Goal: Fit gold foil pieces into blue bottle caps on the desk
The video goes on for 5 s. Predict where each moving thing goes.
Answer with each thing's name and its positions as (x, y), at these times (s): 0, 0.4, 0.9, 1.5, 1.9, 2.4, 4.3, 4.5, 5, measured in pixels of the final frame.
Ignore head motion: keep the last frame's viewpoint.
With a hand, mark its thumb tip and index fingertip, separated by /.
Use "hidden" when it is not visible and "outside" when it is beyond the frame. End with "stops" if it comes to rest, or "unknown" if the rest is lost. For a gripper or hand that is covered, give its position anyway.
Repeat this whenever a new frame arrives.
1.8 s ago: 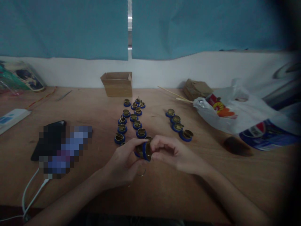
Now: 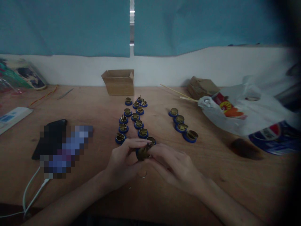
blue cap with gold foil: (143, 153) (146, 156) (146, 160) (144, 151) (147, 156) (165, 148) (146, 151) (145, 151) hidden
blue cap with gold foil: (190, 136) (190, 136) (190, 136) (190, 136) (190, 136) (190, 136) hidden (190, 133) (145, 152)
blue cap with gold foil: hidden hidden hidden hidden hidden (143, 153) hidden hidden (132, 149)
left hand: (148, 162)/(146, 146) (152, 167)/(148, 148) (153, 169)/(153, 150) (152, 163)/(145, 143) (147, 163)/(152, 147) (145, 154)/(146, 152) (142, 150)/(144, 155) (143, 151)/(145, 154) (148, 160)/(146, 141)
right hand: (150, 160)/(147, 156) (146, 156)/(152, 152) (146, 155)/(153, 146) (157, 143)/(160, 141) (147, 161)/(149, 161) (164, 142)/(172, 149) unknown

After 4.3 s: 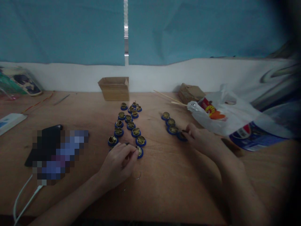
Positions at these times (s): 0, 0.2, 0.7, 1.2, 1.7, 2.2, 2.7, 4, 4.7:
blue cap with gold foil: hidden (178, 134) (136, 152) (130, 152) (132, 154) (131, 153) (129, 149) (133, 155) (134, 159)
left hand: (135, 152)/(137, 156) (136, 152)/(138, 155) (141, 160)/(138, 142) (134, 157)/(133, 141) (136, 159)/(136, 142) (135, 158)/(135, 142) (133, 153)/(132, 138) (143, 162)/(136, 147) (141, 167)/(138, 151)

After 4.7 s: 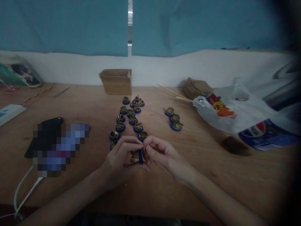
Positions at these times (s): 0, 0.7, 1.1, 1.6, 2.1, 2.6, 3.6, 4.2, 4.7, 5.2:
blue cap with gold foil: (138, 156) (139, 158) (140, 158) (138, 151) (139, 149) (139, 152) (142, 151) (142, 169) (146, 167) (147, 160)
left hand: (144, 163)/(142, 146) (141, 163)/(141, 153) (146, 166)/(142, 150) (142, 158)/(138, 145) (139, 152)/(138, 143) (147, 163)/(143, 146) (148, 160)/(148, 142) (152, 179)/(143, 160) (151, 174)/(147, 164) (149, 171)/(147, 160)
right hand: (145, 147)/(145, 151) (142, 154)/(155, 152) (143, 151)/(151, 150) (143, 146)/(148, 146) (141, 146)/(148, 149) (145, 151)/(146, 153) (148, 146)/(147, 150) (151, 135)/(151, 143) (152, 135)/(156, 141) (155, 132)/(160, 141)

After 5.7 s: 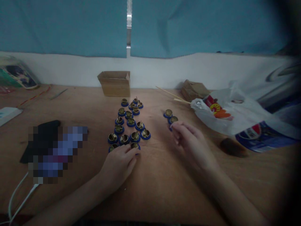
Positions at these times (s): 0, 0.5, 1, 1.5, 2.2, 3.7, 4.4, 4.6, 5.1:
blue cap with gold foil: (135, 148) (130, 144) (129, 144) (129, 144) (129, 144) (129, 144) (129, 144) hidden hidden
blue cap with gold foil: (173, 127) (174, 127) (159, 132) (138, 146) (133, 137) (135, 153) (132, 153) (134, 153) (139, 152)
left hand: (133, 155)/(140, 153) (130, 147)/(134, 145) (137, 149)/(138, 135) (138, 152)/(137, 140) (134, 142)/(133, 129) (138, 156)/(142, 149) (141, 153)/(142, 161) (140, 148)/(141, 158) (146, 165)/(140, 142)
right hand: (172, 125)/(174, 129) (176, 128)/(176, 126) (164, 130)/(165, 132) (147, 145)/(146, 149) (120, 195)/(118, 188) (148, 143)/(144, 146) (145, 141)/(143, 143) (147, 139)/(145, 147) (152, 140)/(150, 146)

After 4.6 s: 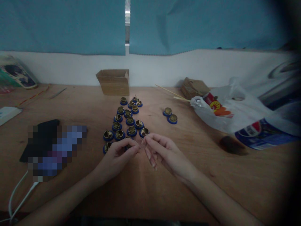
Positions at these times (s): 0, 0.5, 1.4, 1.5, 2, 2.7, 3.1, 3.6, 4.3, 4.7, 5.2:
blue cap with gold foil: (132, 151) (137, 150) (136, 150) (136, 150) (134, 150) (135, 153) (136, 155) (138, 154) (140, 152) stops
left hand: (138, 147)/(139, 156) (144, 163)/(138, 141) (143, 162)/(138, 143) (142, 161)/(138, 143) (143, 163)/(137, 143) (141, 161)/(142, 147) (134, 150)/(139, 153) (137, 150)/(140, 153) (137, 152)/(141, 155) (134, 145)/(138, 143) (137, 148)/(137, 146)
right hand: (145, 137)/(143, 145) (150, 139)/(148, 144) (143, 144)/(146, 148) (143, 146)/(145, 148) (139, 158)/(144, 156) (141, 161)/(148, 163) (143, 159)/(139, 164) (147, 158)/(141, 164) (146, 157)/(142, 164) (138, 159)/(145, 154) (145, 152)/(147, 147)

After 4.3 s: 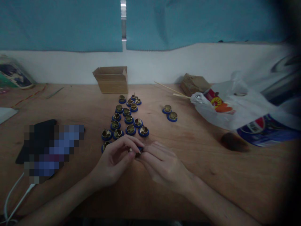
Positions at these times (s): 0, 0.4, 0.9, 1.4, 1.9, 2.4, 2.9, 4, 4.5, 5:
blue cap with gold foil: (131, 130) (131, 130) (131, 130) (131, 130) (131, 130) (131, 130) (131, 130) (122, 128) stops
blue cap with gold foil: (138, 151) (137, 151) (138, 151) (140, 154) (143, 172) (138, 147) (143, 144) (137, 144) (138, 142) (136, 141)
blue cap with gold foil: (143, 131) (143, 131) (143, 131) (143, 131) (143, 131) (143, 131) (143, 131) (132, 133) stops
blue cap with gold foil: (138, 123) (138, 123) (138, 123) (138, 123) (138, 123) (138, 123) (138, 123) (135, 123) (131, 123) (131, 122)
blue cap with gold foil: (129, 120) (129, 120) (129, 120) (129, 120) (129, 120) (129, 120) (129, 120) (126, 118) (124, 118) (123, 117)
blue cap with gold foil: (107, 134) (107, 134) (107, 134) (107, 134) (107, 134) (107, 134) (107, 134) (101, 135) stops
blue cap with gold foil: (118, 134) (118, 134) (118, 134) (118, 134) (118, 134) (118, 134) (118, 134) (112, 135) stops
left hand: (135, 151)/(139, 155) (132, 144)/(136, 143) (135, 148)/(135, 146) (143, 163)/(139, 152) (149, 180)/(150, 173) (137, 154)/(145, 150) (136, 152)/(146, 144) (133, 151)/(139, 145) (143, 162)/(152, 157) (144, 162)/(150, 158)
right hand: (145, 156)/(140, 164) (136, 159)/(143, 153) (143, 151)/(145, 146) (146, 153)/(147, 146) (156, 134)/(158, 134) (155, 134)/(156, 135) (153, 137)/(147, 133) (142, 138)/(137, 123) (141, 125)/(135, 119) (139, 132)/(132, 121)

